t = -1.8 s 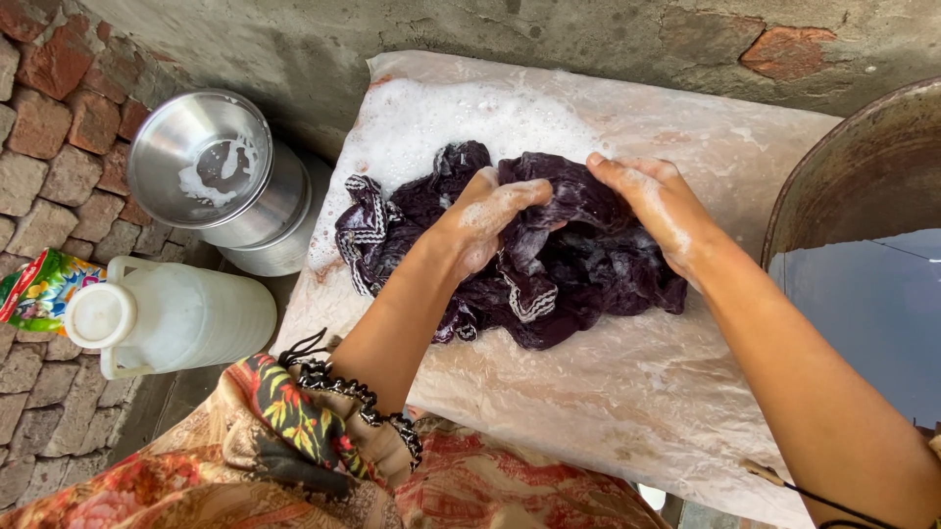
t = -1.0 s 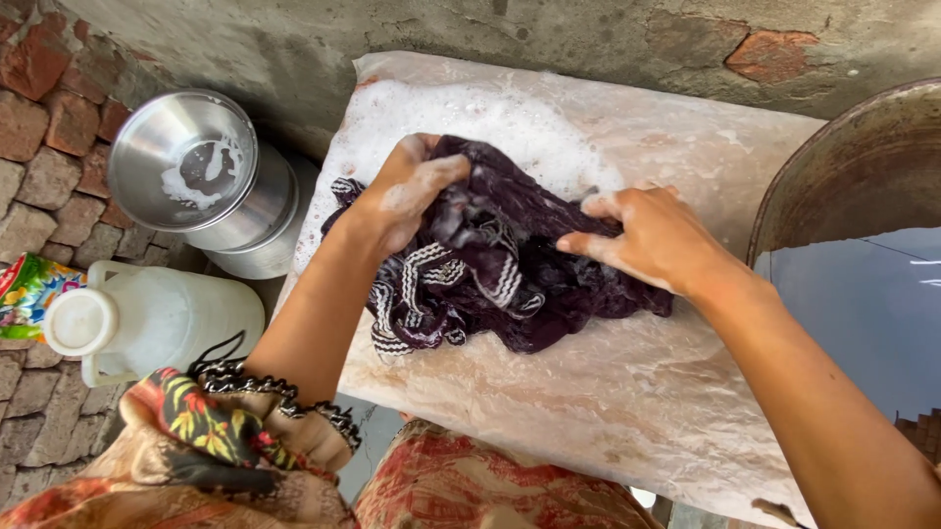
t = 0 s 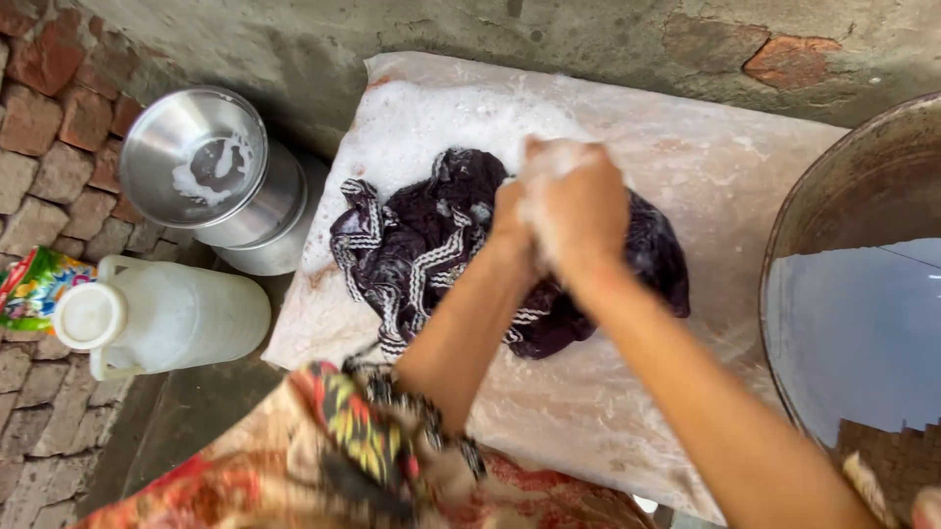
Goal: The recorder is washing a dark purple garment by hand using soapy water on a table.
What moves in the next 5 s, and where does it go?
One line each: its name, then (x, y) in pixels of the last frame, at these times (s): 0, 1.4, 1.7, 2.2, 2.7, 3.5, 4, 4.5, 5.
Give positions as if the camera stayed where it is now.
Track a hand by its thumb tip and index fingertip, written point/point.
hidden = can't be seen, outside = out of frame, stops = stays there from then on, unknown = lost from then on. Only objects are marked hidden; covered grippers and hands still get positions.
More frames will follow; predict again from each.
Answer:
dark purple garment with white zigzag trim: (493, 250) (525, 256) (527, 247) (530, 241) (512, 253) (520, 255) (489, 243) (477, 246) (480, 253)
left hand: (547, 157)/(573, 173) (577, 147)/(543, 140) (540, 109)/(533, 131) (519, 173)/(507, 126) (457, 256)/(468, 245) (518, 188)/(488, 174) (523, 125)/(517, 143) (562, 158)/(583, 183) (564, 153)/(590, 165)
right hand: (528, 143)/(523, 176) (575, 170)/(550, 160) (576, 181)/(573, 181) (643, 188)/(642, 176) (623, 278)/(605, 272) (574, 227)/(600, 211) (539, 155)/(523, 160) (574, 137)/(575, 166) (575, 144)/(564, 176)

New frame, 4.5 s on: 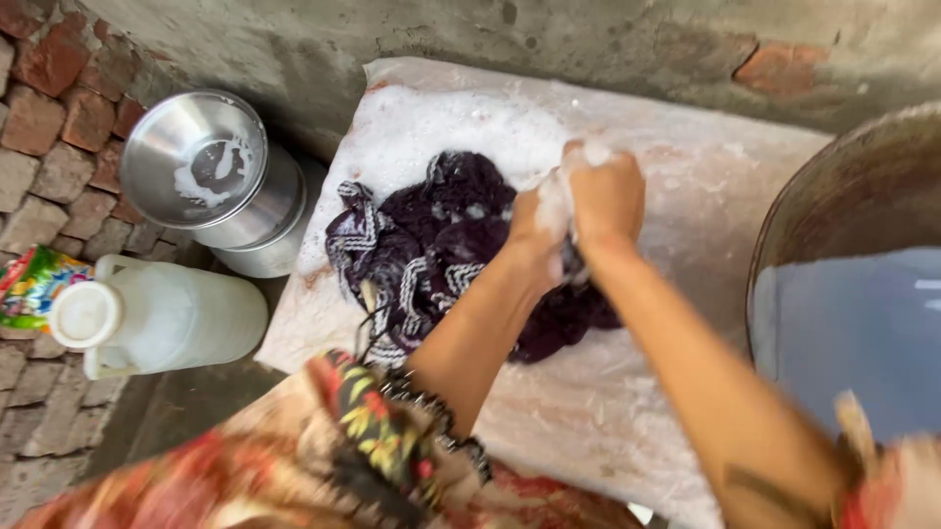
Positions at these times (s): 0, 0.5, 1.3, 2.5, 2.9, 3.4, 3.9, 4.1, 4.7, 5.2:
dark purple garment with white zigzag trim: (473, 250) (476, 256) (517, 256) (511, 243) (487, 257) (511, 242) (477, 239) (469, 238) (486, 235) (503, 240)
left hand: (559, 164)/(579, 190) (561, 159)/(586, 172) (515, 175)/(496, 197) (515, 111)/(533, 129) (450, 211)/(425, 149) (490, 200)/(475, 180) (560, 154)/(569, 163) (573, 136)/(579, 167) (568, 120)/(526, 138) (462, 240)/(433, 241)
right hand: (570, 144)/(571, 172) (571, 151)/(560, 182) (649, 155)/(655, 172) (592, 65)/(576, 101) (575, 239)/(585, 205) (643, 180)/(637, 169) (560, 123)/(554, 132) (581, 119)/(580, 150) (611, 134)/(609, 153) (574, 213)/(571, 152)

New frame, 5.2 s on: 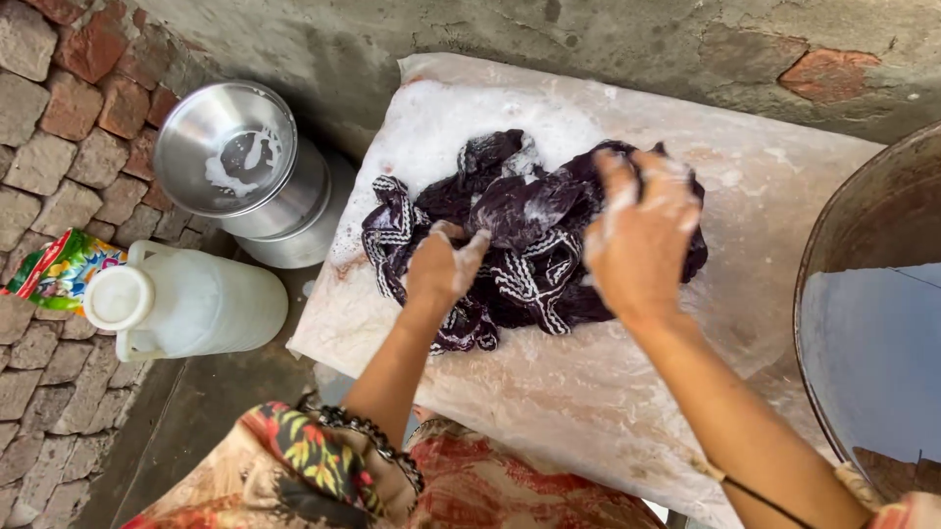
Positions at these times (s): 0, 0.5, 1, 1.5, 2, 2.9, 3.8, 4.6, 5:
dark purple garment with white zigzag trim: (529, 238) (557, 225) (552, 224) (545, 228) (548, 203) (569, 181) (601, 193) (550, 239) (542, 200)
left hand: (487, 237)/(457, 237) (501, 229)/(473, 218) (513, 209)/(502, 210) (423, 206)/(400, 208) (532, 165)/(490, 211) (522, 94)/(542, 127) (552, 116)/(528, 142) (488, 202)/(491, 212) (485, 155)/(489, 154)
right hand: (604, 213)/(606, 150) (728, 156)/(707, 151) (566, 257)/(590, 221) (749, 204)/(765, 201) (559, 212)/(588, 189) (624, 144)/(612, 132) (671, 120)/(670, 143) (536, 193)/(560, 192) (557, 123)/(579, 148)

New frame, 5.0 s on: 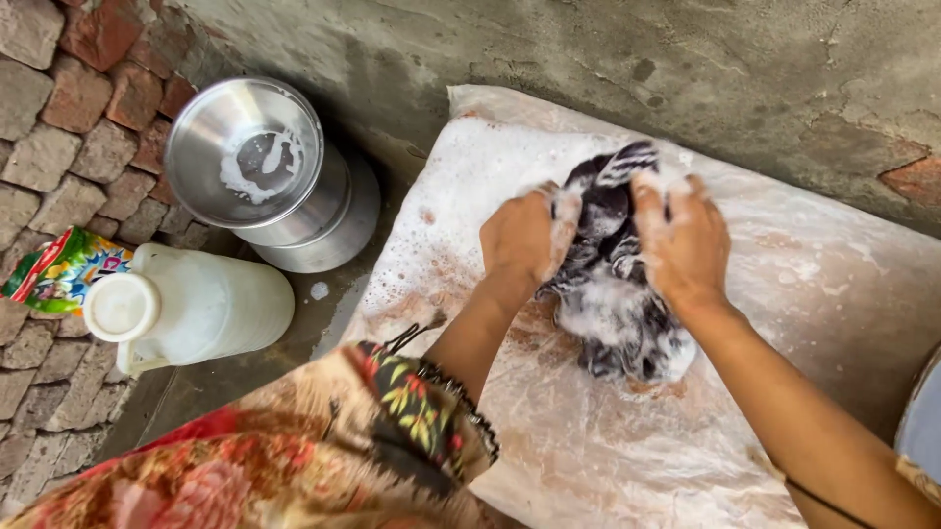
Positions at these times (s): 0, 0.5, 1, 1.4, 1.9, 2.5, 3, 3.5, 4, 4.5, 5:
dark purple garment with white zigzag trim: (610, 264) (555, 226) (522, 231) (575, 286) (623, 310) (604, 310) (678, 318) (621, 350) (612, 334) (672, 334) (647, 344)
left hand: (551, 206)/(551, 202) (477, 217)/(460, 217) (452, 210)/(470, 208) (509, 184)/(508, 190) (580, 290)/(582, 290) (565, 249)/(576, 221) (580, 211)/(578, 199) (577, 308)/(607, 274) (576, 257)/(589, 230) (616, 207)/(612, 256) (606, 312)/(640, 288)
right hand: (644, 187)/(658, 212) (601, 194)/(637, 199) (531, 188)/(513, 159) (625, 221)/(609, 205) (636, 346)/(670, 319) (641, 287)/(655, 270) (766, 278)/(825, 236) (659, 354)/(660, 332) (656, 274)/(656, 262) (840, 269)/(794, 227) (664, 350)/(698, 305)

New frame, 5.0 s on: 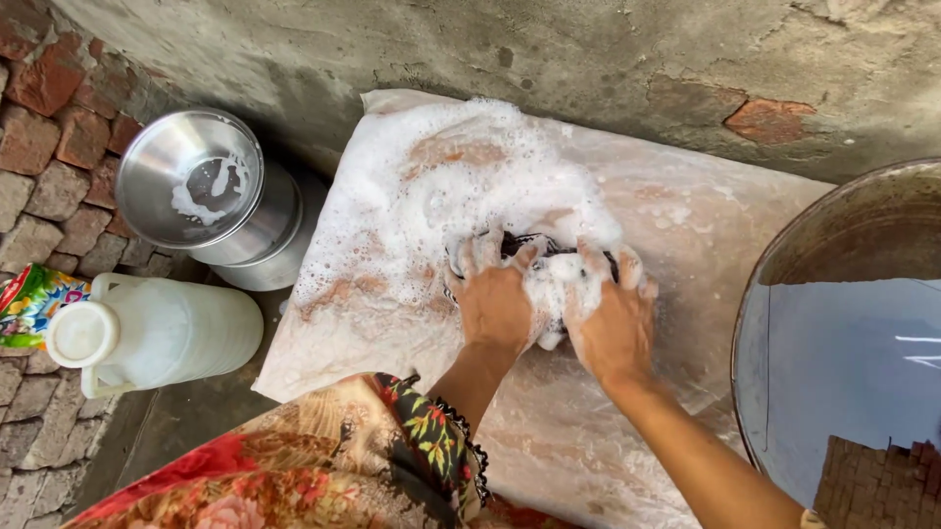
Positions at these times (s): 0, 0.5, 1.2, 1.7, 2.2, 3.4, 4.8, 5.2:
dark purple garment with white zigzag trim: (547, 279) (537, 264) (546, 282) (540, 282) (539, 256) (528, 220) (558, 227) (556, 229)
left hand: (510, 258)/(535, 233) (504, 229)/(506, 240) (525, 232)/(492, 225) (515, 260)/(509, 284) (508, 228)/(502, 211) (447, 202)/(421, 207) (439, 268)/(449, 266) (480, 272)/(465, 269)
right hand: (560, 281)/(585, 240) (585, 237)/(580, 242) (600, 259)/(604, 254) (573, 306)/(576, 276) (566, 230)/(595, 210) (617, 184)/(664, 171) (628, 248)/(622, 242) (579, 278)/(584, 271)

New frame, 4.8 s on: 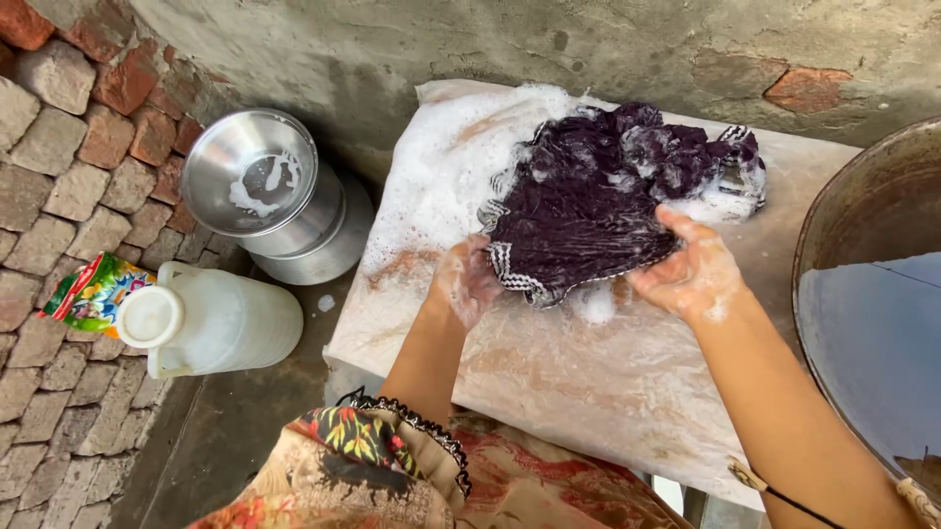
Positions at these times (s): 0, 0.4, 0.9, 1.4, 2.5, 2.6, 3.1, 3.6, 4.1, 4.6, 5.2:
dark purple garment with white zigzag trim: (595, 198) (593, 202) (601, 173) (586, 167) (593, 166) (597, 166) (586, 176) (548, 160) (585, 164) (586, 151) (587, 178)
left hand: (481, 240)/(487, 241) (516, 246)/(500, 245) (501, 203)/(505, 217) (491, 182)/(501, 178) (500, 162)/(507, 180) (509, 160)/(514, 180) (498, 155)/(488, 164) (426, 167)/(416, 167) (511, 183)/(543, 189) (507, 69)/(512, 82) (440, 194)/(452, 190)
right hand: (666, 214)/(657, 211) (621, 238)/(621, 238) (684, 162)/(684, 160) (703, 134)/(681, 147) (634, 182)/(620, 176) (588, 197)/(573, 203) (610, 215)/(621, 220) (703, 86)/(693, 94) (640, 169)/(636, 174) (716, 164)/(687, 151) (687, 223)/(675, 213)

